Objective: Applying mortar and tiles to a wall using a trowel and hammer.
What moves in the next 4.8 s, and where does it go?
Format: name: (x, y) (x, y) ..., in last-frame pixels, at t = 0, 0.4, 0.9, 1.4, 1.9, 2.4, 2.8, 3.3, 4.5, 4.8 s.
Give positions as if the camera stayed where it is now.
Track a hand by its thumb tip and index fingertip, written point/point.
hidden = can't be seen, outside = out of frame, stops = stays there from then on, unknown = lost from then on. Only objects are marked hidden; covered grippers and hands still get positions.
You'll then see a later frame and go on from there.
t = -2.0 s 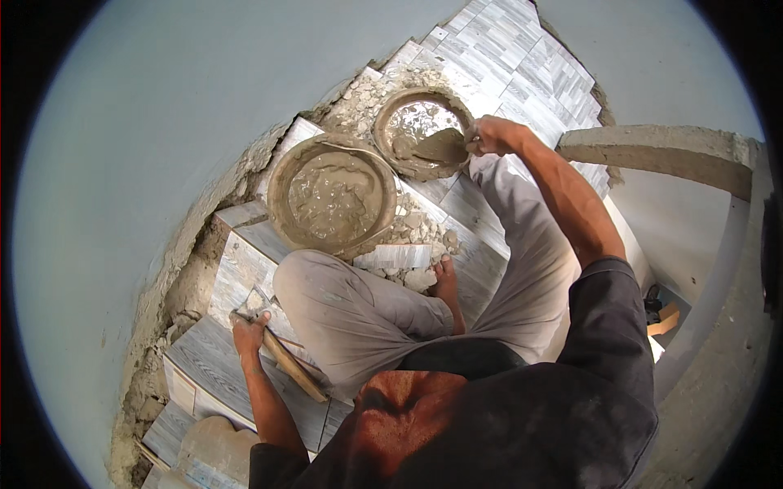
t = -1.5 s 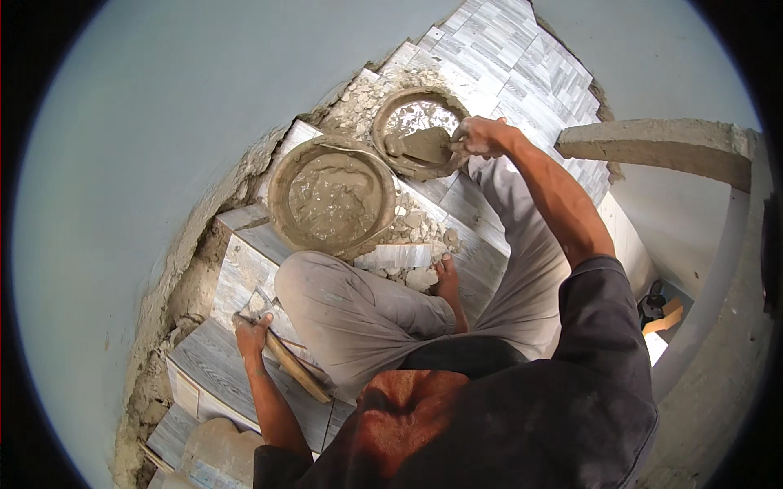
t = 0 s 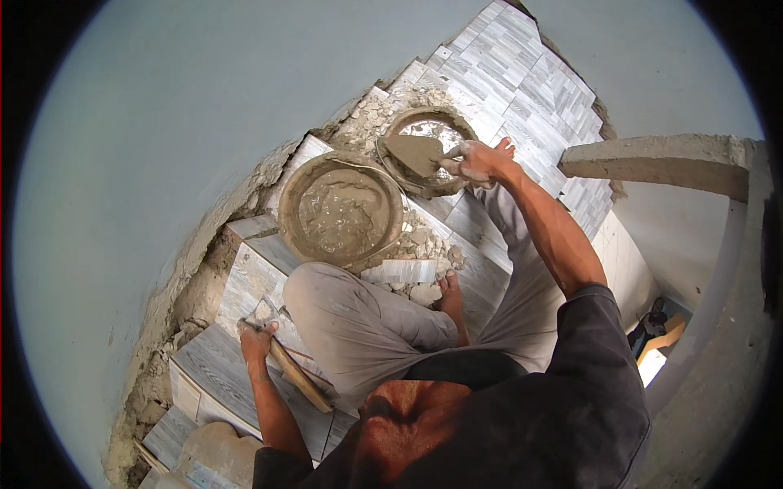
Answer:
pointed metal trowel with wooden handle: (427, 156) (441, 146) (445, 163) (454, 151) (455, 139) (447, 165) (454, 129) (449, 166) (465, 154) (468, 171)
right hand: (452, 165)/(450, 164) (459, 160)/(460, 158) (457, 186)/(459, 182) (456, 170)/(456, 166) (484, 161)/(484, 151) (458, 185)/(458, 182) (469, 146)/(472, 144) (471, 179)/(472, 171) (472, 161)/(492, 148) (492, 142)/(508, 146)

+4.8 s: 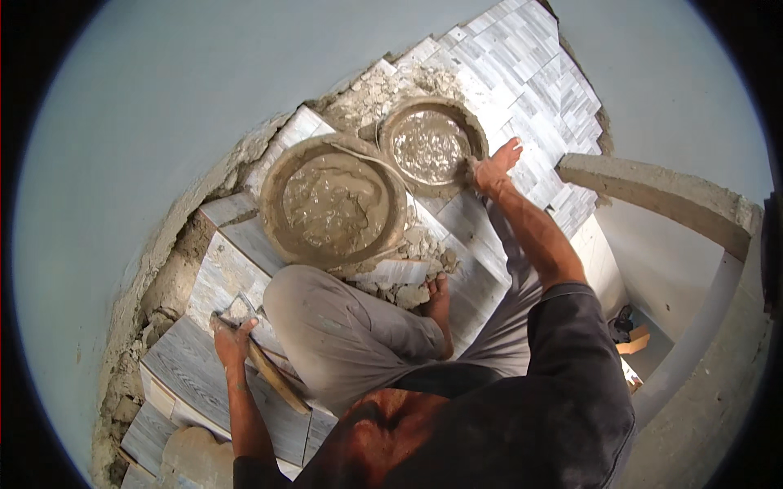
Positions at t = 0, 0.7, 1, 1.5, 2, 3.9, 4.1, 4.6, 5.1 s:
pointed metal trowel with wooden handle: (469, 165) (450, 173) (448, 175) (455, 162) (475, 154) (192, 260) (191, 268) (189, 257) (190, 260)
left hand: (256, 321)/(214, 316) (254, 321)/(212, 316) (255, 322)/(212, 317) (256, 322)/(212, 316) (262, 317)/(221, 311) (280, 281)/(234, 276) stops
right hand: (501, 140)/(515, 146) (446, 174)/(444, 169) (464, 181)/(464, 184) (481, 183)/(480, 184) (503, 176)/(499, 170) (213, 253)/(198, 243) (209, 262)/(196, 253) (217, 255)/(198, 242) (218, 257)/(205, 245)

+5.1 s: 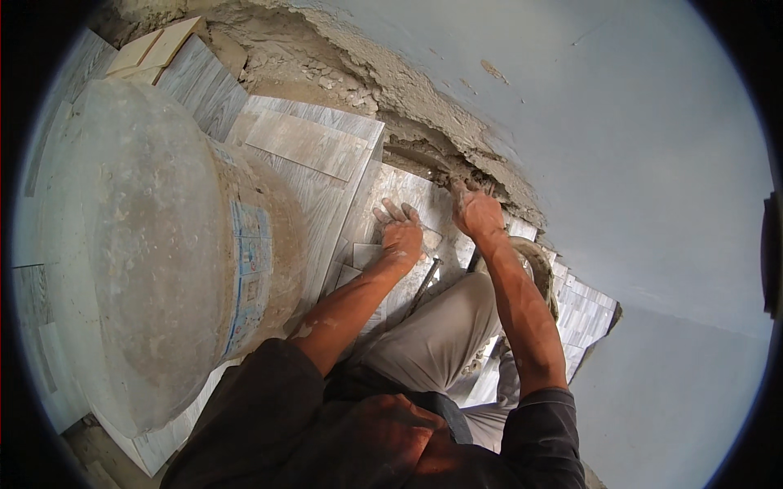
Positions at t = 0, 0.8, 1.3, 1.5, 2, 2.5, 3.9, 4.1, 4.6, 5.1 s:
pointed metal trowel with wooden handle: (440, 169) (449, 171) (484, 185) (468, 183) (472, 183) (471, 180) (458, 195) (456, 193) (449, 190) (456, 193)
right hand: (458, 204)/(458, 186) (465, 206)/(460, 178) (497, 219)/(496, 192) (480, 214)/(481, 197) (487, 216)/(484, 191) (484, 212)/(483, 194) (484, 212)/(482, 217) (477, 205)/(477, 214) (463, 207)/(465, 215) (471, 217)/(475, 208)

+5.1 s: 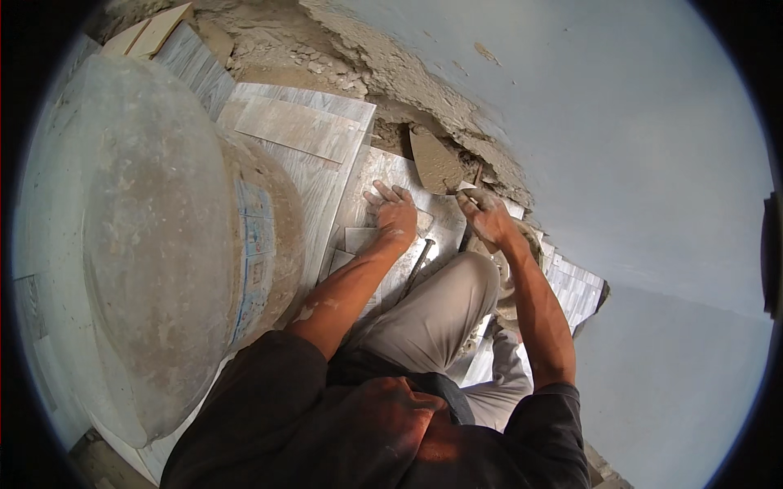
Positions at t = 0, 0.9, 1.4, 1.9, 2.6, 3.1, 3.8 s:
pointed metal trowel with wooden handle: (445, 174) (569, 279) (511, 219) (464, 173) (478, 169) stops
left hand: (401, 211)/(395, 187) (404, 234)/(384, 184) (406, 235)/(391, 185) (407, 238)/(396, 187) (401, 220)/(395, 188) stops
right hand: (461, 197)/(465, 188) (570, 301)/(570, 301) (535, 264)/(537, 245) (488, 211)/(484, 195) (499, 200)/(492, 186) (486, 201)/(481, 177) (487, 202)/(481, 189)

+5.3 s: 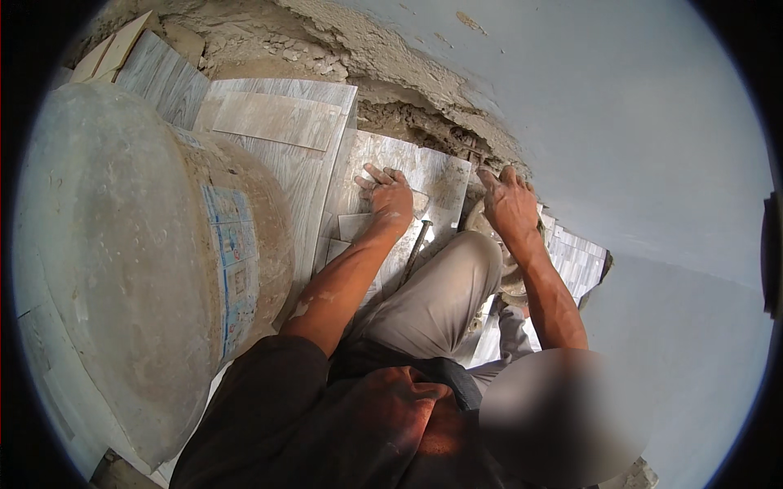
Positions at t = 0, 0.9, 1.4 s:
right hand: (493, 190)/(484, 172) (502, 189)/(493, 170) (499, 182)/(500, 186)

